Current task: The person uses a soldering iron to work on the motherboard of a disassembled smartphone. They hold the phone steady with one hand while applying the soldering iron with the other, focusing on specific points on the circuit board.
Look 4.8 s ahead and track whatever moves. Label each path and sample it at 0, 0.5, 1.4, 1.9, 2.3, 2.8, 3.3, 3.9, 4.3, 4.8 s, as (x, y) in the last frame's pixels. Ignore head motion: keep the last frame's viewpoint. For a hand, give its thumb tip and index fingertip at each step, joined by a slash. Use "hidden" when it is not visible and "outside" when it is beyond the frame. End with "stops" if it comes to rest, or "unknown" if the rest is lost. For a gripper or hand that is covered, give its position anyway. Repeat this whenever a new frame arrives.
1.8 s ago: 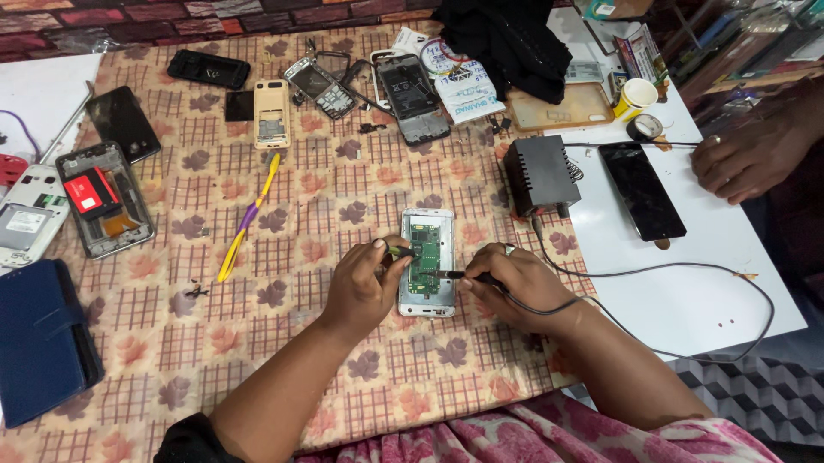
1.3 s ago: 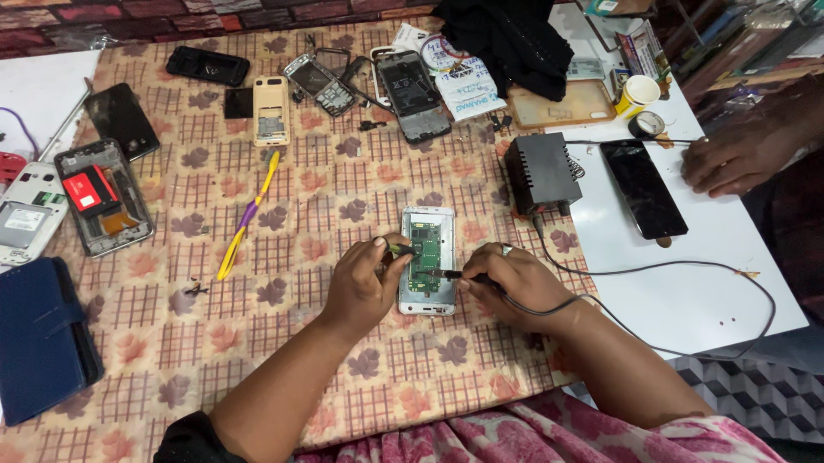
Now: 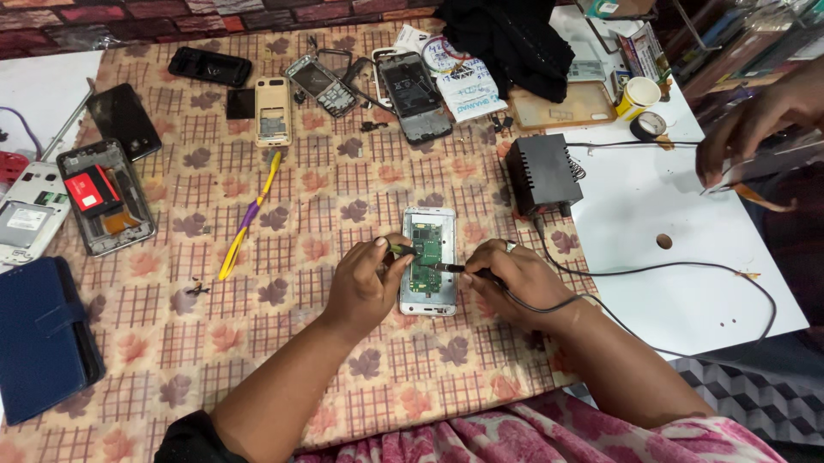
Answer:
black corded soldering iron: (472, 270) (472, 272) (473, 277) (500, 248) (499, 240) (495, 237) (500, 230) (526, 228) (500, 313) (495, 297)
small yellow-green and black screwdriver: (400, 248) (401, 249) (401, 250) (400, 249) (399, 251) (403, 256) (407, 240) (405, 226) stops
left hand: (406, 257)/(384, 243) (407, 257)/(383, 240) (407, 257)/(385, 245) (407, 257)/(387, 237) (405, 257)/(383, 247) (409, 261)/(390, 255) (415, 255)/(397, 229) (414, 243)/(394, 208) (416, 241)/(395, 194) (415, 243)/(408, 227)
right hand: (469, 283)/(474, 270) (463, 285)/(474, 273) (469, 288)/(477, 275) (497, 258)/(504, 243) (495, 245)/(508, 222) (484, 241)/(497, 229) (489, 233)/(502, 222) (520, 242)/(527, 228) (491, 321)/(512, 310) (490, 306)/(496, 299)

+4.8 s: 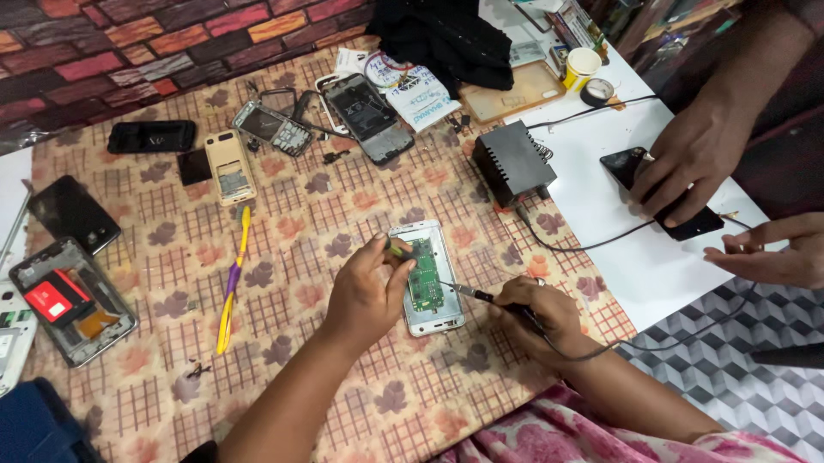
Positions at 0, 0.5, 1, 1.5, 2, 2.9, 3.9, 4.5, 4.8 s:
right hand: (496, 311)/(501, 303) (512, 303)/(506, 291) (514, 301)/(502, 296) (496, 307)/(499, 303) (494, 307)/(499, 307) (491, 303)/(495, 300) stops

